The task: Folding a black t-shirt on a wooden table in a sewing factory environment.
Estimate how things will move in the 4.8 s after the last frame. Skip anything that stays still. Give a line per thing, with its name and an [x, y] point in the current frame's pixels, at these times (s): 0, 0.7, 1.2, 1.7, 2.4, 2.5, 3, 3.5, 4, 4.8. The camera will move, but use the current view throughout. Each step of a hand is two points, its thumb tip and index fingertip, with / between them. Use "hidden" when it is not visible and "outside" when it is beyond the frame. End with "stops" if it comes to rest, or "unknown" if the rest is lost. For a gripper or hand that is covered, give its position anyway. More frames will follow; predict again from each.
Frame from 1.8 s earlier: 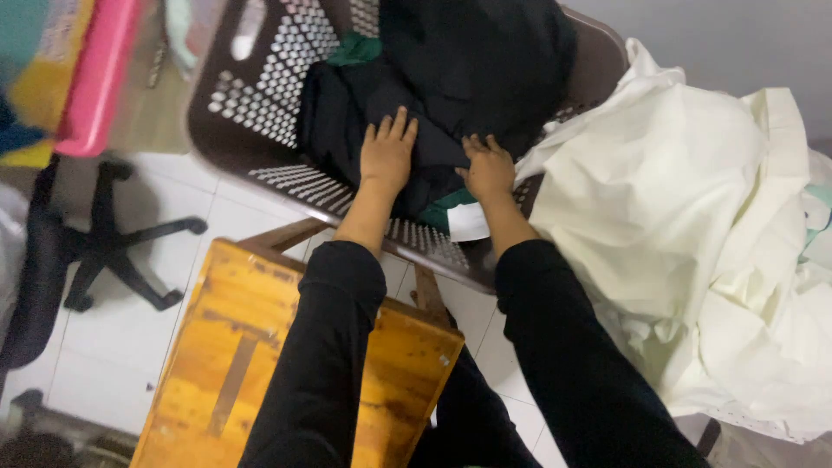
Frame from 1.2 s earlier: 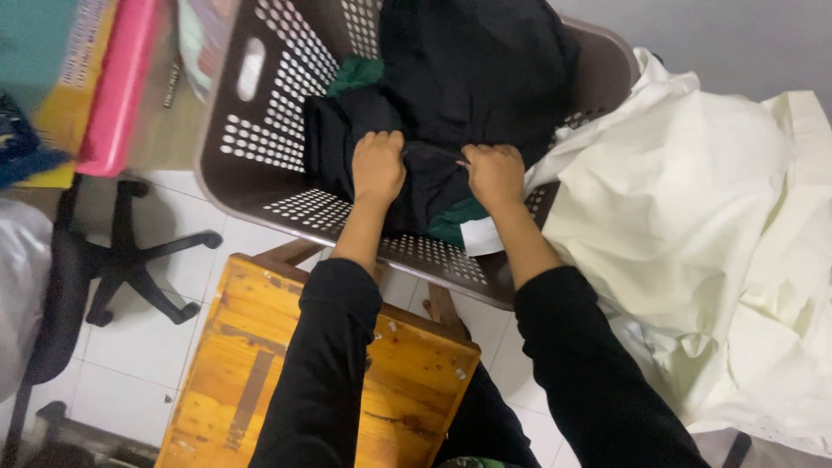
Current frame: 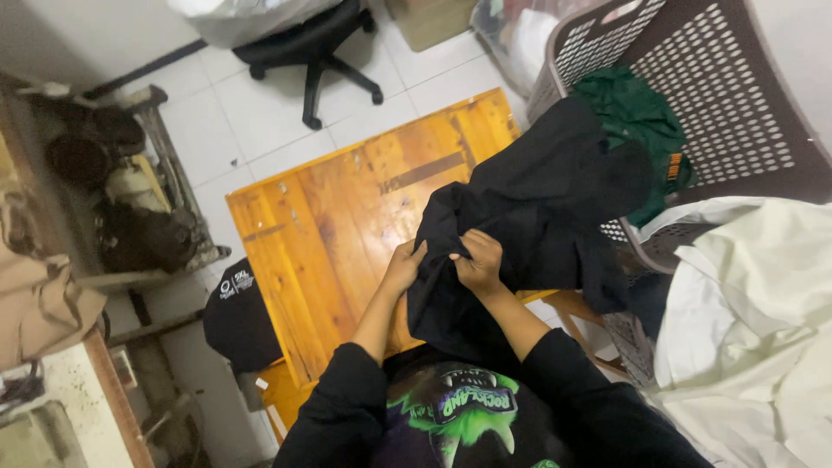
black t-shirt: [526, 221] [414, 220] [382, 230] [383, 218] [376, 218] [370, 219] [377, 216] [378, 215] [368, 233] [382, 237]
left hand: [429, 240]/[438, 244] [338, 313]/[306, 304] [313, 301]/[283, 286] [316, 305]/[278, 328] [252, 281]/[230, 292] [286, 291]/[263, 305] [371, 332]/[359, 315] [265, 238]/[271, 232] [280, 376]/[285, 361] [262, 369]/[266, 364]
right hand: [449, 255]/[451, 254] [429, 262]/[439, 223] [448, 226]/[458, 198] [504, 210]/[520, 204] [508, 187]/[515, 172] [511, 197]/[522, 181] [394, 326]/[388, 318] [455, 344]/[449, 328] [547, 246]/[527, 229] [492, 224]/[513, 199]

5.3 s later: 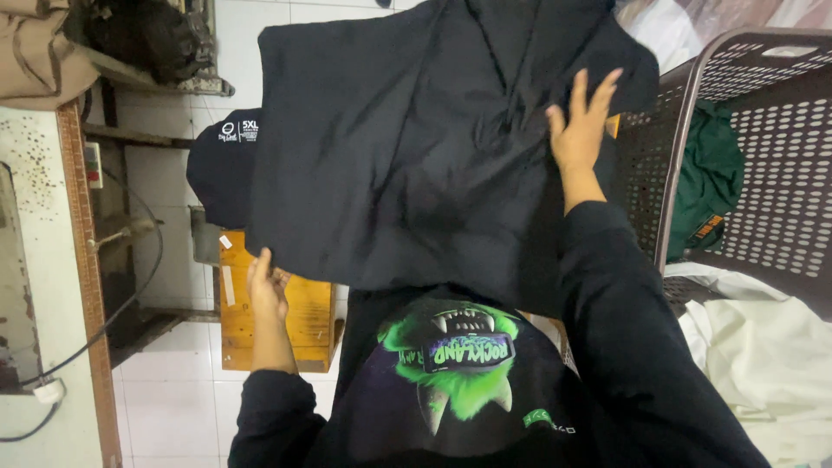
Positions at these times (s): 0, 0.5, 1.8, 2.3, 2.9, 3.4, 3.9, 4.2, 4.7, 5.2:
black t-shirt: [442, 153] [442, 158] [439, 148] [451, 152] [458, 143] [439, 158] [455, 158] [437, 144] [454, 146] [462, 141]
left hand: [267, 250]/[267, 261] [290, 267]/[272, 275] [223, 233]/[216, 231] [216, 231]/[213, 231] [179, 186]/[162, 191] [252, 217]/[216, 213] [262, 198]/[237, 202] [231, 183]/[193, 191] [365, 219]/[345, 214] [365, 178]/[346, 184]
right hand: [552, 109]/[581, 71] [543, 232]/[565, 210] [642, 230]/[650, 225] [657, 255]/[669, 263] [759, 230]/[743, 200] [600, 277]/[601, 277] [632, 261]/[627, 258] [664, 249]/[658, 240] [606, 256]/[608, 261] [615, 264]/[634, 274]

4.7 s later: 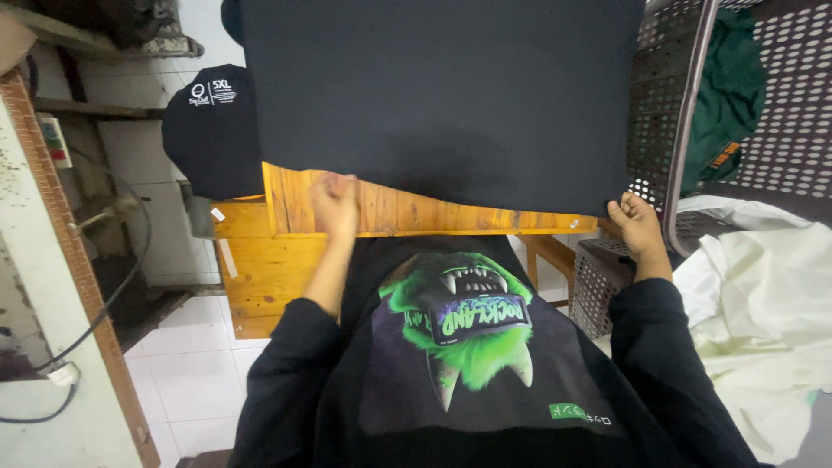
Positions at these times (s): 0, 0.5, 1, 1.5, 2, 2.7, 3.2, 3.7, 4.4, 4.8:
black t-shirt: [442, 88] [448, 80] [454, 94] [442, 104] [442, 109] [435, 116] [431, 109] [432, 109] [436, 118] [439, 117]
left hand: [352, 178]/[331, 175] [346, 132]/[326, 141] [334, 179]/[329, 183] [368, 236]/[362, 239] [227, 163]/[258, 168] [212, 232]/[217, 224] [180, 222]/[189, 210] [167, 222]/[188, 204] [185, 239]/[201, 221] [205, 238]/[210, 231]
right hand: [612, 197]/[614, 202] [622, 204]/[642, 214] [615, 205]/[621, 214] [620, 224]/[636, 224] [632, 222]/[629, 214] [645, 259]/[644, 264] [667, 257]/[665, 254] [684, 235]/[670, 219] [675, 233]/[668, 236] [663, 258]/[664, 258]

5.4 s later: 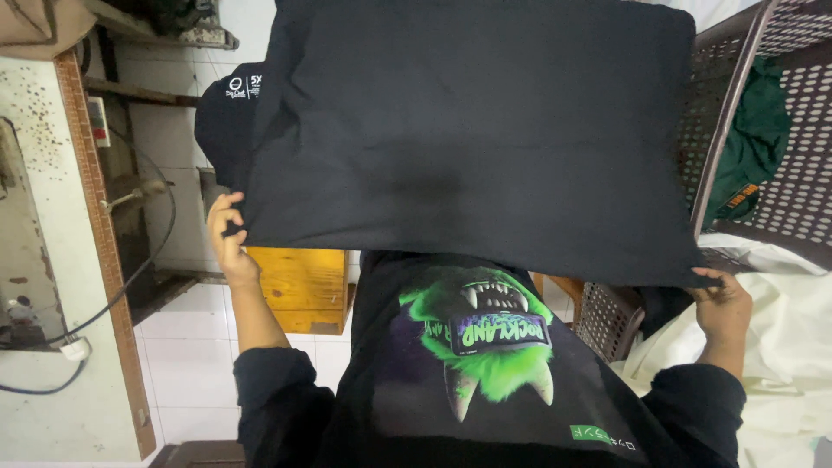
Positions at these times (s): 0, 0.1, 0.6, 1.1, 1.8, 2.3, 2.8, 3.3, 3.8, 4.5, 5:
black t-shirt: [468, 133] [476, 133] [484, 118] [476, 130] [475, 128] [471, 93] [474, 93] [460, 103] [461, 109] [465, 120] [470, 120]
left hand: [242, 235]/[242, 225] [252, 232]/[252, 223] [256, 177]/[251, 155] [247, 190]/[240, 185] [255, 204]/[250, 204] [228, 131]/[216, 125] [267, 157]/[254, 154] [257, 207]/[241, 199] [233, 200]/[228, 196] [247, 197]/[228, 193] [408, 218]/[414, 192]
right hand: [690, 286]/[695, 269] [700, 278]/[700, 263] [779, 227]/[793, 234] [714, 250]/[698, 256] [758, 254]/[750, 260] [764, 93]/[776, 76] [657, 164]/[666, 176] [654, 163]/[669, 176] [656, 183]/[669, 184] [647, 236]/[658, 240] [485, 143]/[493, 114]

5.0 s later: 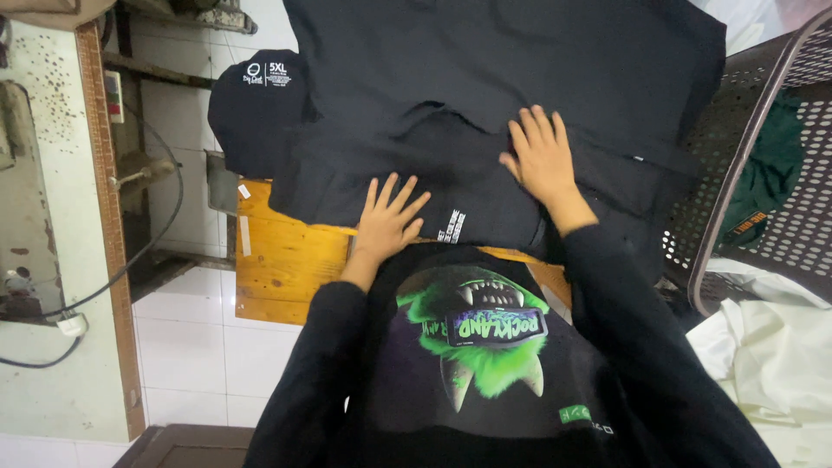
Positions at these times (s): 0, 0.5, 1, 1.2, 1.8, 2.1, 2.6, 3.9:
black t-shirt: [494, 127] [497, 122] [488, 128] [484, 124] [494, 121] [487, 126] [504, 116] [514, 111]
left hand: [422, 221]/[431, 195] [349, 196]/[329, 185] [270, 171]/[244, 175] [238, 167]/[201, 174] [389, 188]/[380, 158] [424, 233]/[428, 198] [492, 127]/[509, 96] [467, 150]/[473, 123]
right hand: [507, 152]/[517, 124] [561, 123]/[575, 101] [665, 249]/[665, 251] [731, 227]/[743, 226] [669, 211]/[675, 216] [656, 237]/[664, 235] [644, 153]/[656, 138] [637, 180]/[669, 158]

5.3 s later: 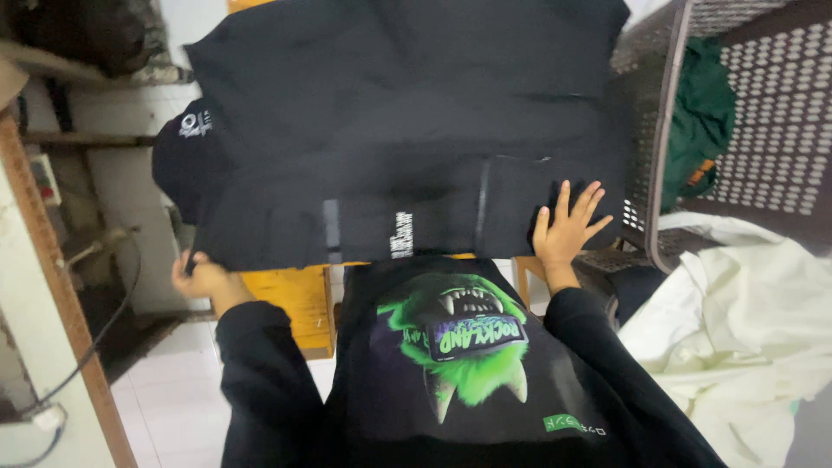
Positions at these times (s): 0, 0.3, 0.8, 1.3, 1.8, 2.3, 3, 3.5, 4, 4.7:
black t-shirt: [416, 133] [424, 135] [450, 127] [462, 122] [466, 119] [467, 118] [442, 129] [434, 153] [429, 148] [426, 146]
left hand: [203, 257]/[182, 264] [194, 242]/[164, 254] [419, 134]/[417, 101] [407, 141]/[400, 110] [405, 140]/[398, 110] [405, 141]/[398, 111] [384, 137]/[364, 112] [340, 168]/[349, 167] [367, 220]/[353, 195] [393, 200]/[382, 163]
right hand: [544, 210]/[563, 183] [564, 201]/[582, 177] [616, 136]/[608, 148] [606, 139]/[594, 148] [608, 141]/[605, 139] [610, 137]/[619, 133] [573, 115]/[563, 84] [601, 146]/[582, 134] [582, 210]/[570, 175] [555, 175]/[590, 153]

